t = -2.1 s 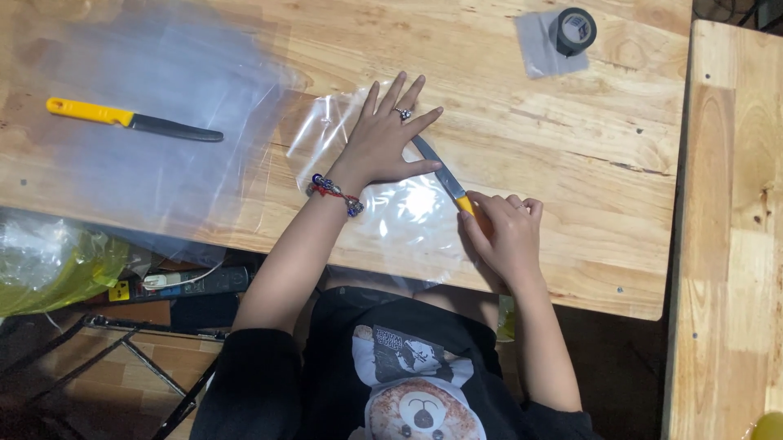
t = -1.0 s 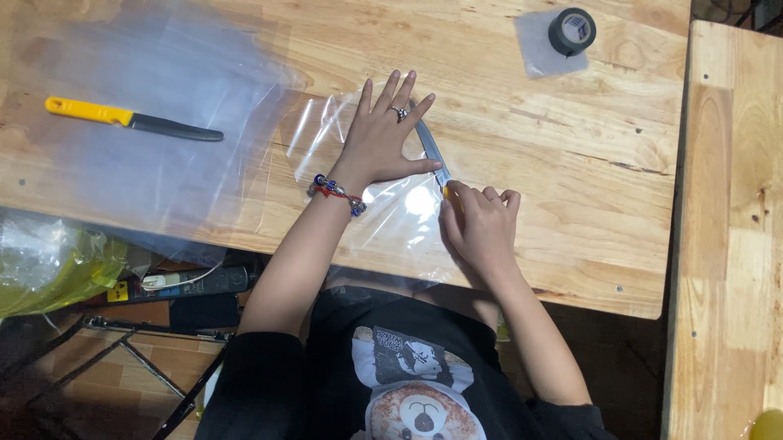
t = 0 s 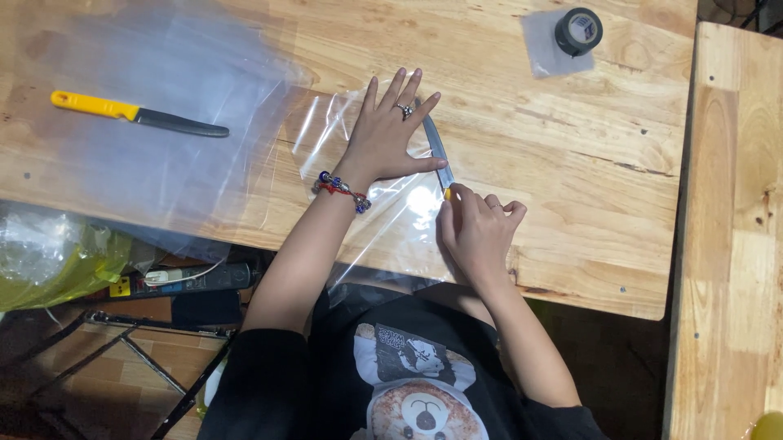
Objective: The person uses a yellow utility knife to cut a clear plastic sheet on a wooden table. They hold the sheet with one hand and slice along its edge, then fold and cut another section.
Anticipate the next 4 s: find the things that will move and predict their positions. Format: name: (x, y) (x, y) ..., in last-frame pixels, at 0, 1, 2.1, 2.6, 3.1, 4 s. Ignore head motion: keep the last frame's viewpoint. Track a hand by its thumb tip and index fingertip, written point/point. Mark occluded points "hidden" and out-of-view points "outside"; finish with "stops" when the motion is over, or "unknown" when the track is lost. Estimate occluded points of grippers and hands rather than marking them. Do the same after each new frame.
yellow-handled knife: (445, 182) (485, 183) (482, 181) (480, 184) (485, 192) (441, 152)
left hand: (448, 165)/(440, 94) (447, 166)/(440, 93) (435, 157)/(423, 127) (428, 139)/(419, 146) (426, 139)/(420, 143) (440, 153)/(425, 84)
right hand: (452, 200)/(452, 191) (485, 203)/(491, 194) (494, 205)/(493, 192) (492, 209)/(491, 194) (496, 215)/(493, 200) (451, 173)/(447, 158)

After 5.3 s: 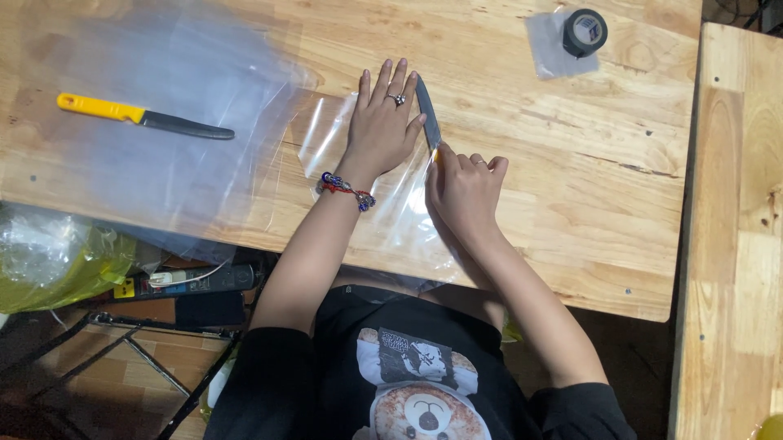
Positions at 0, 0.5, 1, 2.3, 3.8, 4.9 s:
yellow-handled knife: (434, 144) (434, 142) (434, 140) (464, 148) (445, 138) (435, 126)
right hand: (439, 160)/(439, 149) (438, 154)/(439, 146) (442, 155)/(438, 147) (468, 166)/(468, 155) (456, 155)/(452, 144) (443, 141)/(440, 129)

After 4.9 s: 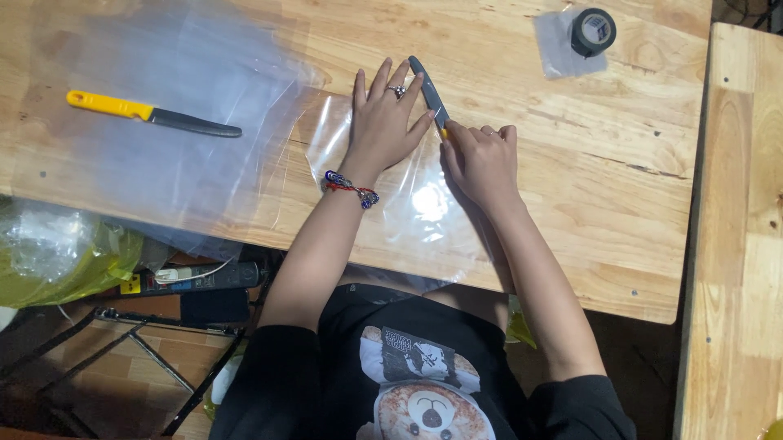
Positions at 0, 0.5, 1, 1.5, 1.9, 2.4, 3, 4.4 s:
yellow-handled knife: (442, 123) (442, 122) (474, 109) (514, 116) (538, 121) (590, 160) hidden (606, 131)
clear plastic sheet: (401, 193) (399, 192) (400, 192) (404, 184) (402, 183) (406, 177) (410, 70) (491, 3)
left hand: (434, 112)/(420, 75) (429, 109)/(421, 69) (426, 110)/(420, 71) (398, 105)/(369, 102) (397, 109)/(381, 84) (383, 101)/(375, 98) outside outside
right hand: (450, 139)/(446, 127) (450, 134)/(449, 126) (477, 126)/(477, 122) (514, 134)/(516, 119) (544, 137)/(539, 121) (585, 181)/(593, 156) outside (486, 51)/outside

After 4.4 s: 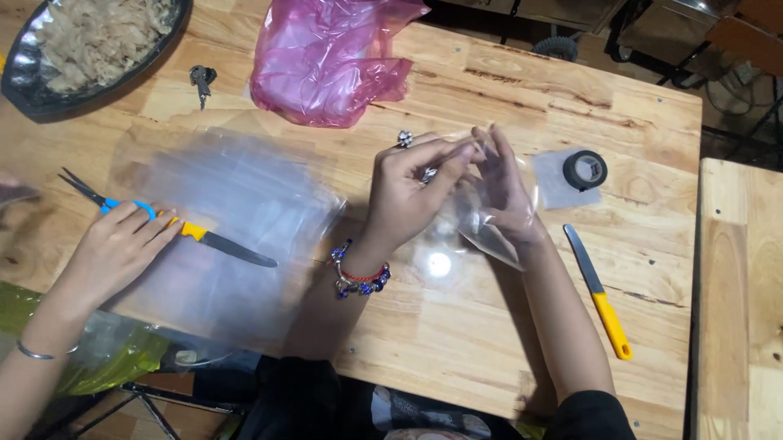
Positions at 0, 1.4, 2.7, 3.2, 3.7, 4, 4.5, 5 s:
clear plastic sheet: (480, 208) (470, 228) (465, 219) (460, 243) (477, 295) (505, 324) (521, 312) (529, 317)
clear plastic piece: hidden hidden hidden hidden (444, 190) (433, 164) (427, 166) (427, 166)
orange lighter: hidden (446, 167) (446, 167) (446, 167) (441, 134) (433, 104) (427, 110) (427, 110)
left hand: (476, 145)/(480, 161) (421, 187)/(410, 194) (401, 184)/(404, 189) (395, 174)/(394, 174) (447, 158)/(454, 132) (450, 124)/(448, 102) (575, 322)/(574, 270) outside/(640, 430)
right hand: (479, 226)/(495, 125) (555, 241)/(554, 244) (555, 246)/(550, 246) (545, 264)/(553, 285) (558, 281)/(551, 286) (542, 265)/(539, 274) (540, 251)/(539, 266) (542, 251)/(541, 266)

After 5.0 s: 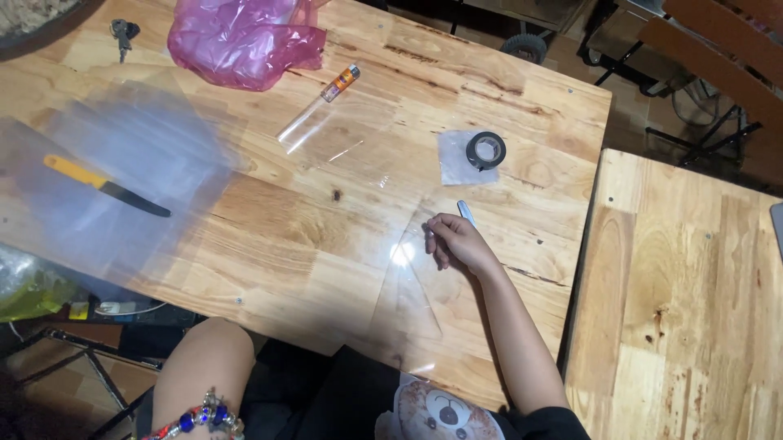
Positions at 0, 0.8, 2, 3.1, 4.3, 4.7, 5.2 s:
clear plastic sheet: (410, 281) (374, 266) (407, 242) (400, 233) (372, 246) (325, 255) (385, 290)
left hand: (381, 373)/(409, 355) (369, 270)/(360, 257) (472, 165)/(452, 115) (447, 169)/(458, 141) (359, 215)/(360, 206) (304, 231)/(310, 226) (321, 309)/(345, 246)
right hand: (429, 221)/(427, 235) (456, 171)/(455, 159) (506, 159)/(512, 150) (489, 159)/(493, 147) (368, 271)/(374, 239) (379, 272)/(407, 217) (404, 254)/(412, 230)

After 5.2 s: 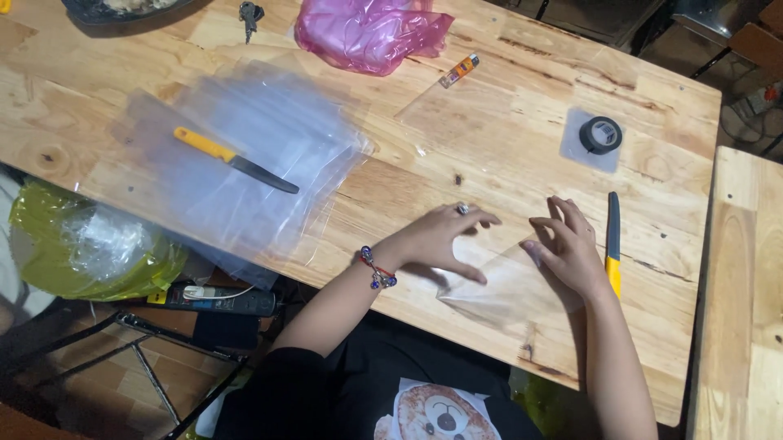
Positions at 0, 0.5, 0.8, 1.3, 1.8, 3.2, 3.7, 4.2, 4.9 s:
clear plastic sheet: (502, 281) (500, 261) (481, 215) (498, 248) (507, 234) (467, 260) (475, 258) (473, 255) (465, 251)
left hand: (484, 289)/(497, 227) (473, 210)/(473, 203) (422, 164)/(422, 157) (467, 223)/(467, 215) (471, 221)/(462, 202) (445, 207)/(455, 212) (450, 190)/(457, 185) (503, 156)/(501, 143) (436, 203)/(449, 196)
right hand: (525, 244)/(533, 221) (547, 228)/(558, 222) (548, 232)/(549, 233) (550, 228)/(550, 247) (552, 237)/(559, 241) (587, 250)/(591, 260) (439, 264)/(445, 260) (449, 268)/(440, 251) (466, 257)/(447, 247)

